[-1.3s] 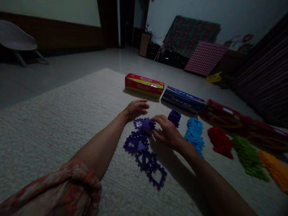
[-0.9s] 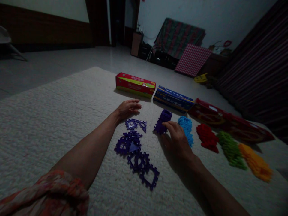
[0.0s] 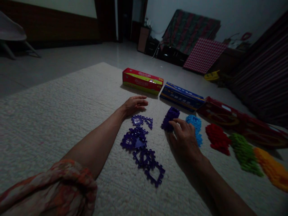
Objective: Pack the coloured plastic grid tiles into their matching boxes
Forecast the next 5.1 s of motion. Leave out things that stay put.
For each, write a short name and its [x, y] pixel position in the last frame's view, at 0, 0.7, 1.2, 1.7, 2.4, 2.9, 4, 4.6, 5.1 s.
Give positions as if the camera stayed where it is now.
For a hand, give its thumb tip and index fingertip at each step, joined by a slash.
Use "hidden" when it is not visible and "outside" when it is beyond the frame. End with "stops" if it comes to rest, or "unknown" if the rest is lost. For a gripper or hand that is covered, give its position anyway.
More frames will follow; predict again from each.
purple square tile with heart cutout: [155, 173] [155, 173] [153, 168] [164, 136] [159, 142] [161, 143] [168, 126] [167, 129] [167, 129]
purple square tile with shaped cutout: [145, 158] [145, 158] [145, 158] [145, 158] [145, 158] [145, 158] [145, 158] [145, 158] [135, 158]
right hand: [172, 131]/[169, 123] [160, 152]/[156, 148] [153, 169]/[139, 152] [165, 142]/[157, 129] [157, 149]/[156, 133] [164, 154]/[157, 139] [171, 134]/[164, 123] [148, 159]/[142, 150] [139, 167]/[134, 165]

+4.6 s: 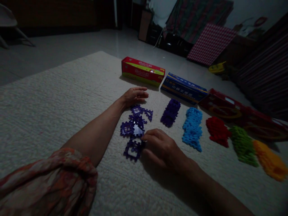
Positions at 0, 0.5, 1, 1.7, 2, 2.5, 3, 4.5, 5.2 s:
purple square tile with shaped cutout: [133, 150] [134, 149] [168, 119] [168, 120] [170, 124] hidden hidden hidden hidden
purple square window tile: [137, 110] [137, 110] [137, 110] [137, 110] [137, 110] [137, 112] [139, 111] [169, 123] [166, 123]
left hand: [145, 93]/[147, 89] [145, 93]/[147, 89] [146, 93]/[147, 90] [145, 93]/[146, 90] [142, 94]/[143, 90] [134, 112]/[140, 110] [138, 110]/[142, 103] [137, 115]/[143, 112] [135, 109]/[139, 105]
right hand: [147, 150]/[141, 141] [138, 156]/[133, 154] [169, 124]/[168, 115] [166, 125]/[163, 117] [151, 133]/[147, 127] [152, 130]/[149, 127] [153, 130]/[150, 126] [167, 129]/[170, 116] [166, 129]/[167, 115]

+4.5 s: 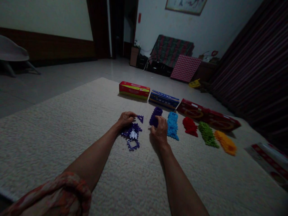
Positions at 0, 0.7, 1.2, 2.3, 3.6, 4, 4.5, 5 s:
purple square grid tile: [135, 128] [135, 128] [135, 128] [132, 128] [151, 123] [151, 125] [152, 124] hidden
left hand: [132, 120]/[136, 117] [131, 115]/[133, 112] stops
right hand: [153, 127]/[154, 117] [153, 127]/[153, 117] [141, 132]/[137, 127] [134, 133]/[132, 132] [151, 128]/[150, 119] [152, 129]/[151, 119] [153, 128]/[152, 118] [138, 130]/[134, 127]

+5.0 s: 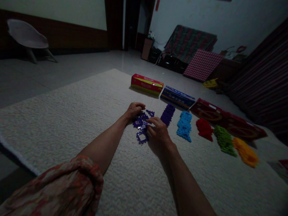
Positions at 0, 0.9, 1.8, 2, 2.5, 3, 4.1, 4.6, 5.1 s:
purple square window tile: [138, 122] [141, 116] [163, 124] [163, 123] [163, 123] hidden hidden hidden hidden
glossy purple square tile: [143, 127] [143, 127] [143, 127] [143, 127] [143, 127] [144, 127] [163, 124] stops
left hand: [141, 110]/[145, 107] [138, 106]/[140, 101] stops
right hand: [149, 125]/[146, 122] [150, 119]/[144, 116] [168, 125]/[165, 118] [169, 123]/[168, 117] [149, 131]/[144, 125] [147, 132]/[145, 128] [169, 125]/[166, 120] [166, 124]/[164, 118] [148, 143]/[138, 139]

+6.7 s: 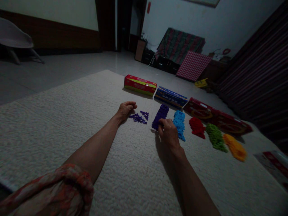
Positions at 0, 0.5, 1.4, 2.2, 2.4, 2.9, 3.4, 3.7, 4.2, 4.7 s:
purple triangle tile: [141, 120] [141, 120] [141, 120] [140, 131] [138, 134] [138, 129] [154, 126] [153, 127] [155, 129] [156, 130]
purple triangle tile: [145, 115] [145, 115] [142, 117] [137, 127] stops
purple triangle tile: [135, 116] [135, 116] [139, 118] [135, 130] stops
left hand: [134, 108]/[135, 104] [134, 108]/[136, 104] [142, 122]/[146, 117] [143, 112]/[144, 112] [142, 112]/[144, 111] [142, 113]/[143, 111] [141, 113]/[143, 110] [141, 113]/[143, 110] [140, 111]/[142, 109] [140, 111]/[142, 108]
right hand: [161, 125]/[157, 121] [160, 125]/[158, 118] [153, 128]/[148, 123] [139, 137]/[138, 130] [141, 140]/[135, 130] [145, 129]/[139, 127] [160, 130]/[154, 125] [158, 130]/[153, 126] [152, 129]/[147, 125] [141, 133]/[133, 128]

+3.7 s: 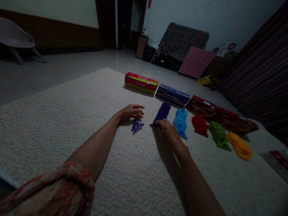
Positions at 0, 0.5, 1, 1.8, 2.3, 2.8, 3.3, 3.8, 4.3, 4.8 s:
purple triangle tile: [138, 125] [138, 125] [135, 125] [145, 120] [153, 126] [155, 127] [156, 129] hidden hidden hidden
purple triangle tile: [135, 128] [135, 128] [135, 128] [135, 128] [135, 128] [135, 128] [136, 130] [139, 135] [146, 128] [159, 123]
right hand: [159, 128]/[154, 125] [153, 127]/[148, 124] [142, 132]/[134, 126] [151, 124]/[144, 120] [158, 126]/[153, 125] [150, 128]/[144, 126] [140, 134]/[134, 131] [145, 138]/[134, 134] [149, 132]/[142, 127] [160, 130]/[152, 126]

